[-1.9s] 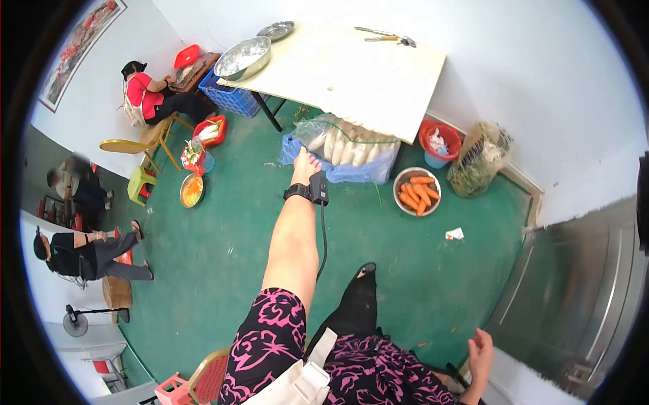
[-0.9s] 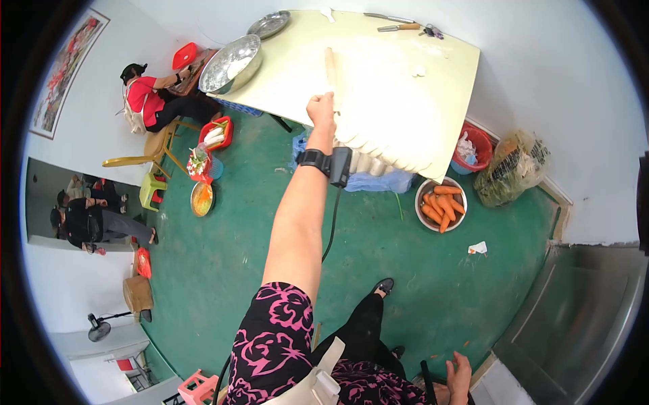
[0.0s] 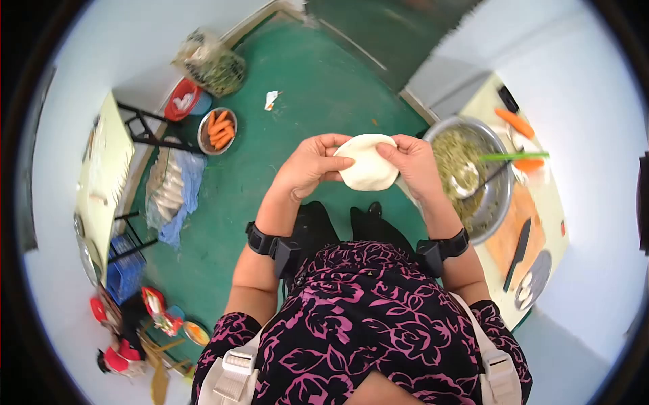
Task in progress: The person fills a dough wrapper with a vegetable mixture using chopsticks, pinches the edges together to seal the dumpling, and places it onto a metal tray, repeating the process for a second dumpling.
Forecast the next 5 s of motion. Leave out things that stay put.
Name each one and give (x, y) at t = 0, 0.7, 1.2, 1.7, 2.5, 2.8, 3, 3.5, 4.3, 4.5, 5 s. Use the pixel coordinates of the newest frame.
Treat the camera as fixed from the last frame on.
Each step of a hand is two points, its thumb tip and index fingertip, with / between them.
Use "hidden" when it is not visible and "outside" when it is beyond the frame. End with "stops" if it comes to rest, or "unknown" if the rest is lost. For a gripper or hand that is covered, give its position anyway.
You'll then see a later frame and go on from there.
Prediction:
round white dough wrapper: (367, 162) (463, 192) (465, 198) (466, 205) (442, 195) (438, 193) (434, 190) (432, 195) (438, 187) (440, 183) (456, 171)
pair of green chopsticks: (509, 156) (509, 156) (509, 156) (509, 156) (512, 153) (512, 162) (522, 168) (497, 177) (502, 183) (504, 184) (520, 186)
left hand: (351, 161)/(355, 147) (461, 187)/(460, 182) (458, 188)/(459, 192) (442, 172)/(458, 187) (441, 181)/(441, 177) (431, 179)/(434, 174) (426, 178)/(430, 173) (421, 181)/(429, 177) (426, 174)/(435, 170) (428, 169)/(437, 166) (446, 154)/(454, 153)
right hand: (379, 147)/(373, 147) (478, 184)/(470, 183) (476, 180)/(468, 185) (480, 207)/(473, 207) (534, 146)/(529, 145) (526, 162)/(520, 159) (540, 172)/(535, 167) (511, 180)/(508, 174) (521, 189)/(516, 186) (523, 191)/(518, 188) (543, 199)/(539, 194)

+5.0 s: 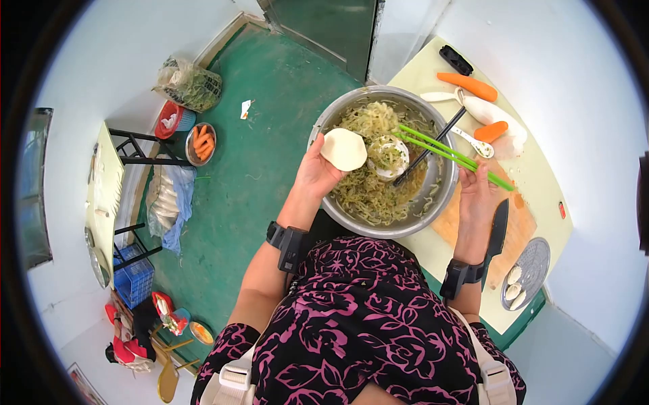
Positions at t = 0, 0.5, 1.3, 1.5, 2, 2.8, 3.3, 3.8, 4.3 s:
round white dough wrapper: (344, 149) (315, 155) (317, 162) (322, 156) (340, 147) (336, 151) stops
pair of green chopsticks: (455, 156) (424, 162) (430, 159) (444, 158) (433, 161) (428, 174) (420, 172) (416, 174) (411, 179)
left hand: (322, 133)/(340, 130) (296, 143)/(310, 138) (299, 151)/(313, 146) (304, 143)/(318, 137) (312, 131)/(338, 124) (332, 138)/(336, 132) (330, 137)/(338, 134) (322, 135)/(341, 132) (325, 141)/(338, 137)
right hand: (485, 166)/(477, 161) (439, 165)/(436, 159) (448, 162)/(444, 158) (470, 167)/(464, 163) (469, 173)/(463, 167) (464, 185)/(461, 177) (452, 182)/(449, 175) (450, 182)/(447, 176) (445, 186)/(442, 181)

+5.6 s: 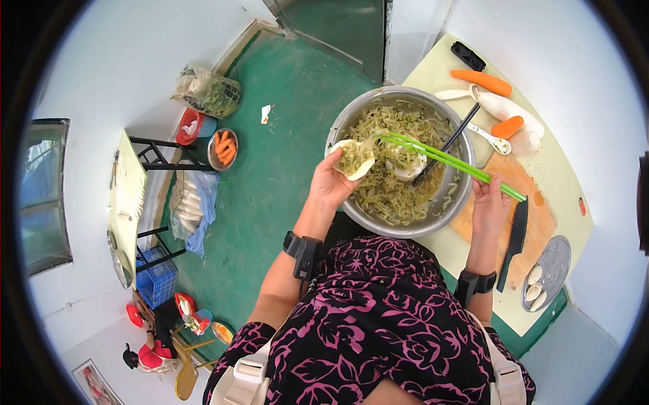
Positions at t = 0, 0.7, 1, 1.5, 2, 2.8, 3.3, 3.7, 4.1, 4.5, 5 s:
round white dough wrapper: (352, 159) (358, 172) (367, 180) (374, 172) (357, 155) (354, 151) (362, 161) (354, 161) stops
pair of green chopsticks: (453, 162) (467, 143) stops
left hand: (338, 148)/(352, 142) (350, 161)/(363, 154) (360, 167)/(374, 162) (367, 160)/(381, 154) (357, 141)/(373, 141) (354, 138)/(366, 139) (362, 150)/(375, 148) (359, 152)/(368, 147) (353, 155)/(365, 151) stops
right hand: (496, 178)/(490, 172) (479, 141)/(477, 138) (485, 159)/(487, 157) (432, 148)/(386, 152) (372, 174)/(372, 165) (387, 187)/(392, 172) (379, 187)/(382, 151) (375, 182)/(372, 156) (385, 175)/(384, 164) (383, 172)/(375, 166) (386, 171)/(378, 159)

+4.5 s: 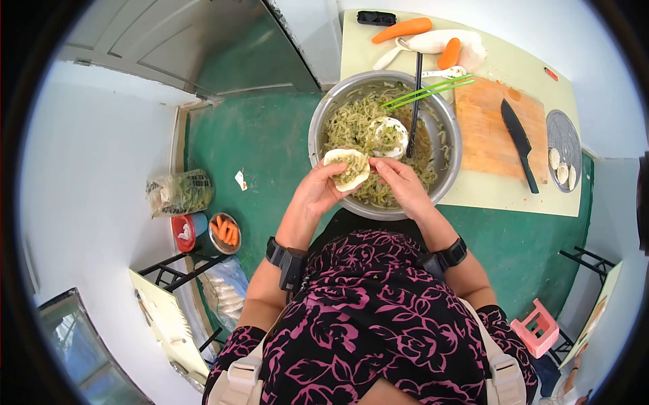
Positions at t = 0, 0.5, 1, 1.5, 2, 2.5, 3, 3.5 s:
left hand: (345, 163)/(350, 150) (347, 167)/(354, 154) (352, 174)/(356, 157) (348, 174)/(351, 161) (351, 167)/(354, 154) (352, 167)/(354, 154) (354, 175)/(354, 158) (347, 171)/(349, 157)
right hand: (379, 164)/(368, 163) (381, 161)/(367, 155) (359, 194)/(361, 165) (388, 177)/(377, 161) (375, 181)/(367, 169) (377, 190)/(366, 167) (373, 188)/(363, 173) (378, 186)/(377, 182)

